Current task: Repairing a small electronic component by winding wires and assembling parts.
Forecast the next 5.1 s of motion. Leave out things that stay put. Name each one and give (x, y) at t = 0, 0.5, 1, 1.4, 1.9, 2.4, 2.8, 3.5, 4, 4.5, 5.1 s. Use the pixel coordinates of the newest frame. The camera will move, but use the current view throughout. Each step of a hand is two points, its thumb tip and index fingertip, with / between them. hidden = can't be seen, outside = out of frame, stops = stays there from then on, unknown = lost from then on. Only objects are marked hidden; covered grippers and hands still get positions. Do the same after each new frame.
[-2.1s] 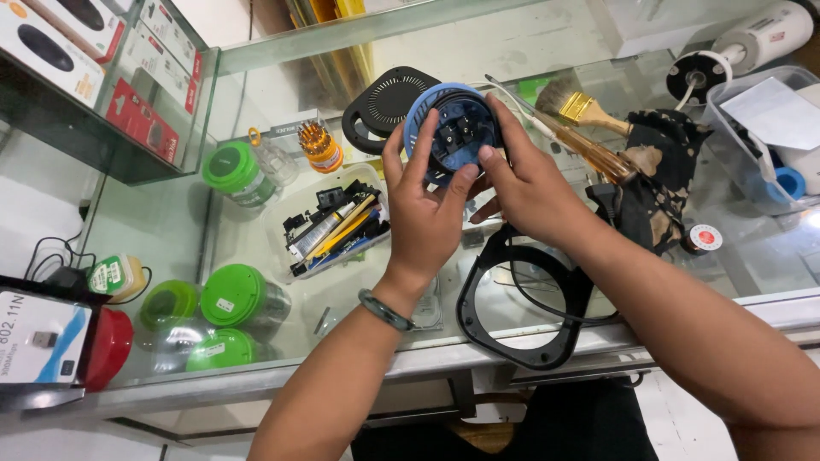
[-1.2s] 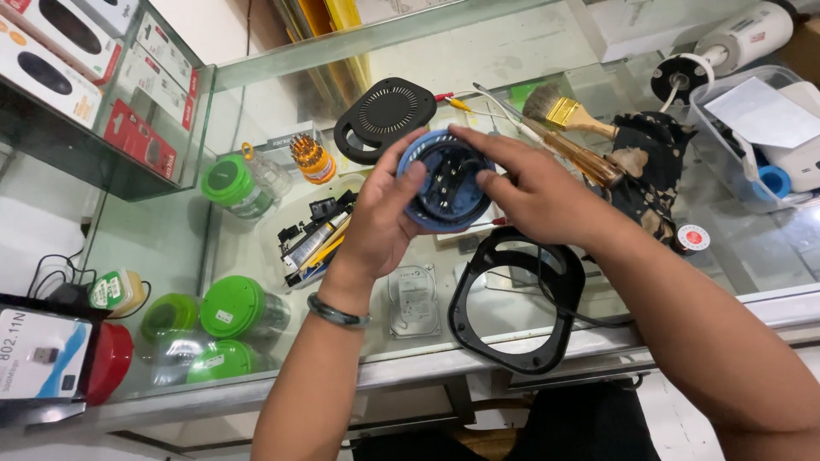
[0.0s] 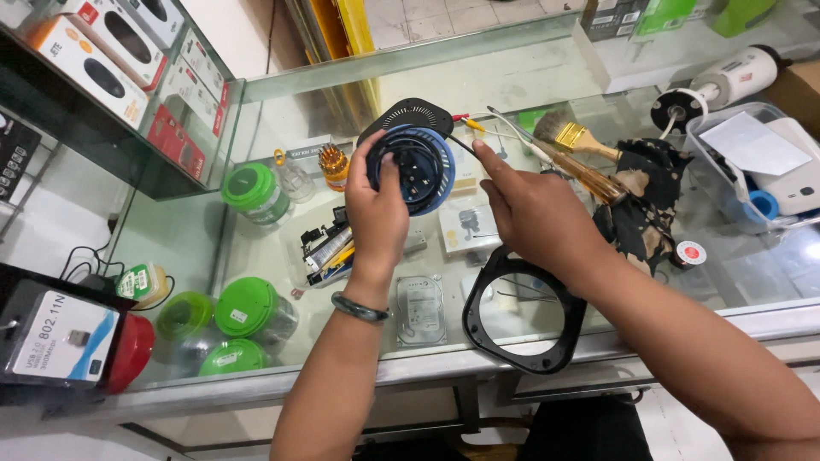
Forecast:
blue round cable reel: (411, 170) (461, 198) (472, 227) (466, 210) (474, 186) (463, 178) (463, 180) (471, 184) (463, 173) (441, 161) (402, 150)
black power cord with plug: (466, 147) (507, 108) (466, 142) (480, 141) (500, 110) (496, 110) (499, 119) (501, 119) (532, 115) (573, 147) (563, 131)
left hand: (380, 156)/(379, 129) (443, 183)/(429, 158) (449, 187)/(439, 183) (452, 173)/(435, 154) (489, 234)/(456, 140) (463, 200)/(436, 131) (444, 195)/(439, 140) (455, 193)/(455, 142) (470, 194)/(451, 138) (448, 182)/(444, 179) (394, 158)/(394, 143)
right hand: (487, 188)/(476, 153) (538, 122)/(520, 113) (489, 189)/(482, 160) (482, 202)/(475, 171) (499, 177)/(482, 142) (496, 170)/(478, 141) (506, 156)/(481, 161) (514, 153)/(488, 158) (548, 157)/(546, 144) (642, 151)/(606, 139) (624, 145)/(607, 142)

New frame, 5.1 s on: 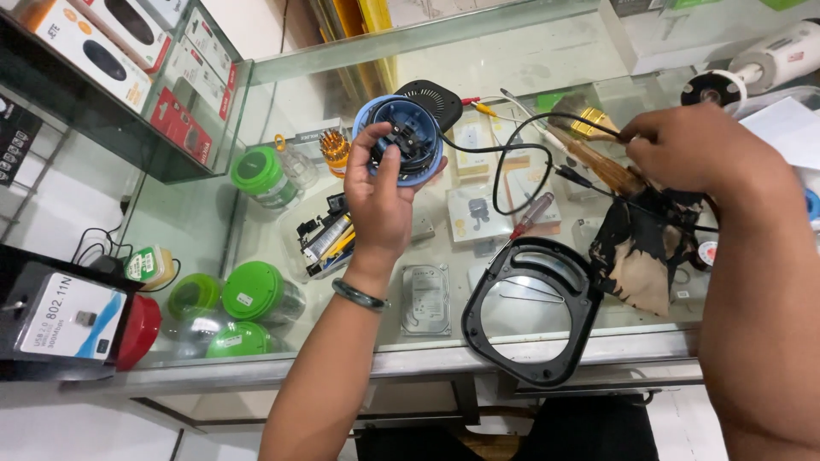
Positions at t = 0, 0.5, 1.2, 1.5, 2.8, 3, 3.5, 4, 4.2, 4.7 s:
blue round cable reel: (398, 140) (351, 132) (360, 125) (389, 139) (469, 170) (470, 169) (484, 181) (497, 175) (488, 172) (457, 169)
black power cord with plug: (577, 119) (564, 142) (542, 214) (505, 277) (529, 146) (499, 199) (537, 167) (578, 131) (577, 132) (533, 156)
left hand: (390, 148)/(390, 132) (341, 146)/(329, 125) (336, 152)/(324, 143) (353, 171)/(342, 165) (460, 211)/(442, 207) (460, 208)/(440, 197) (465, 221)/(443, 205) (472, 207)/(466, 192) (459, 195)/(458, 181) (426, 173)/(452, 162)
right hand: (643, 136)/(625, 132) (637, 154)/(596, 135) (645, 321)/(630, 312) (447, 188)/(463, 161) (550, 113)/(547, 119) (526, 176)/(510, 114) (527, 178)/(524, 127) (626, 102)/(598, 84) (605, 130)/(593, 113) (543, 153)/(533, 153)

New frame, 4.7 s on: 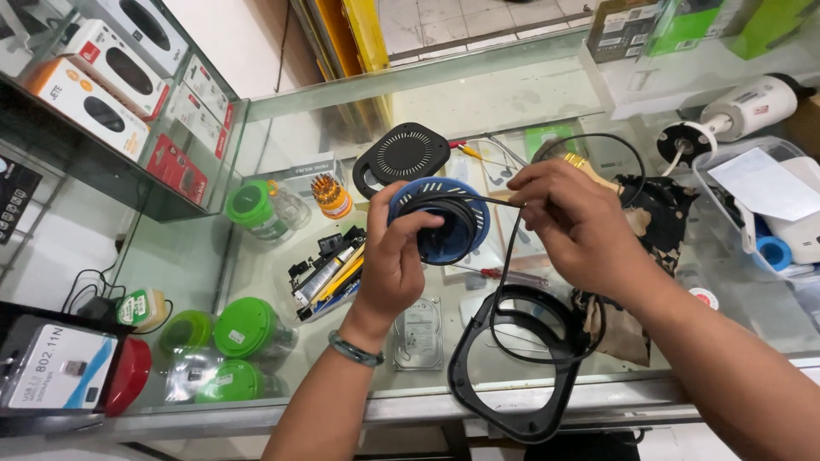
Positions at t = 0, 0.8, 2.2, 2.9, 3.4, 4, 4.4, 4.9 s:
blue round cable reel: (439, 220) (465, 222) (479, 228) (465, 253) (470, 242) (478, 250) (472, 251) (452, 251)
black power cord with plug: (512, 206) (533, 188) (512, 172) (459, 211) (485, 223) (485, 233) (485, 223) (478, 234)
left hand: (409, 225)/(434, 214) (451, 259)/(447, 197) (499, 282)/(449, 196) (458, 270)/(447, 226) (455, 252)/(448, 205) (485, 265)/(481, 196) (445, 252)/(466, 193) (426, 269)/(439, 232)
right hand: (522, 203)/(513, 204) (499, 217)/(487, 208) (512, 206)/(495, 191) (509, 255)/(504, 214) (493, 221)/(500, 209) (491, 223)/(496, 223) (502, 214)/(501, 210) (482, 245)/(488, 223)

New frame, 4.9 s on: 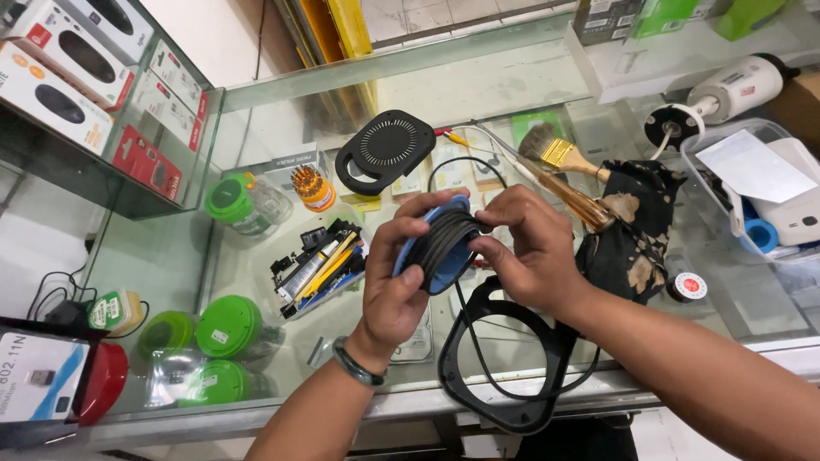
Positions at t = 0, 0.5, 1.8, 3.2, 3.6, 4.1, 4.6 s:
blue round cable reel: (441, 245) (428, 251) (444, 242) (411, 237) (410, 235) (377, 228) (386, 223)
black power cord with plug: (468, 227) (463, 235) (458, 261) (467, 229) (477, 228) (452, 233) (438, 238)
left hand: (413, 265)/(426, 226) (385, 254)/(398, 210) (409, 250)/(418, 226) (375, 248)/(366, 199) (375, 247)/(358, 194) (365, 233)/(324, 195) (392, 226)/(350, 193)
right hand: (472, 238)/(478, 214) (468, 246)/(470, 220) (454, 280)/(465, 189) (469, 236)/(467, 217) (470, 232)/(470, 228) (438, 263)/(428, 252) (454, 269)/(430, 239)

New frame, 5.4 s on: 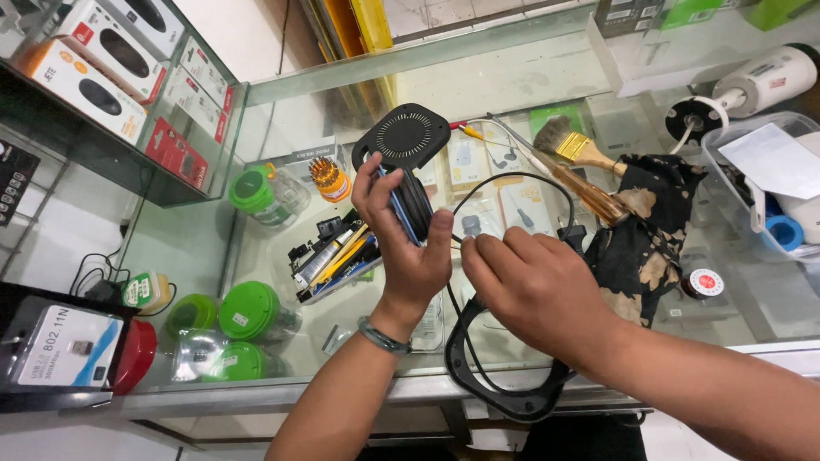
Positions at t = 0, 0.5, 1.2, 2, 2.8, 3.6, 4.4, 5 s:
blue round cable reel: (405, 205) (465, 225) (475, 233) (481, 230) (387, 203) (411, 180) (294, 66) (357, 22)
black power cord with plug: (459, 238) (489, 238) (495, 214) (505, 198) (459, 221) (482, 234) (501, 24) (481, 160)
left hand: (450, 219)/(401, 174) (504, 261)/(478, 181) (476, 264)/(477, 178) (480, 258)/(479, 173) (365, 203)/(342, 160) (473, 229)/(422, 140) (157, 92)/outside (426, 67)/outside
right hand: (485, 254)/(471, 249) (483, 245)/(497, 221) (496, 195)/(490, 186) (502, 183)/(505, 179) (468, 245)/(451, 219) (489, 266)/(479, 254) (494, 64)/(523, 83) (457, 179)/(461, 198)

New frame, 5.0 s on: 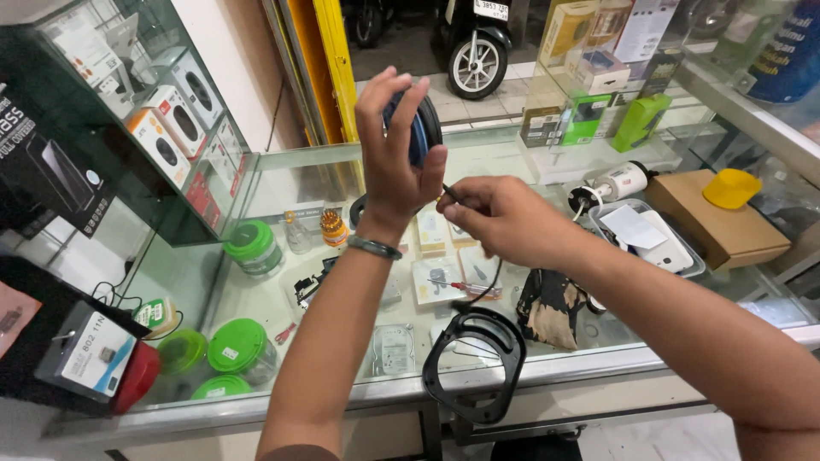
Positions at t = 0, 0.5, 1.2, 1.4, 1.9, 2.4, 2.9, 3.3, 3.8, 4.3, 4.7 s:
blue round cable reel: (413, 128) (453, 158) (448, 192) (441, 190) (405, 187) (426, 209) (439, 220) (456, 230) (462, 246) (458, 245) (454, 233)
black power cord with plug: (461, 201) (499, 127) (505, 129) (489, 134) (451, 204) (448, 275) (416, 252) (415, 243) (421, 240) (437, 229) (436, 212)
left hand: (444, 149)/(431, 84) (467, 170)/(488, 113) (456, 203)/(473, 144) (434, 183)/(453, 124) (364, 170)/(372, 142) (407, 218)/(401, 180) (376, 218)/(420, 180) (373, 235)/(448, 192) (416, 240)/(441, 229) (456, 237)/(430, 211) (444, 221)/(428, 196)
right hand: (448, 210)/(449, 223) (504, 129)/(562, 110) (523, 119)/(525, 116) (512, 144)/(487, 105) (452, 226)/(441, 195) (449, 258)/(452, 251) (436, 258)/(465, 245) (430, 261)/(483, 186) (438, 265)/(482, 211) (444, 270)/(476, 210) (469, 214)/(457, 195)

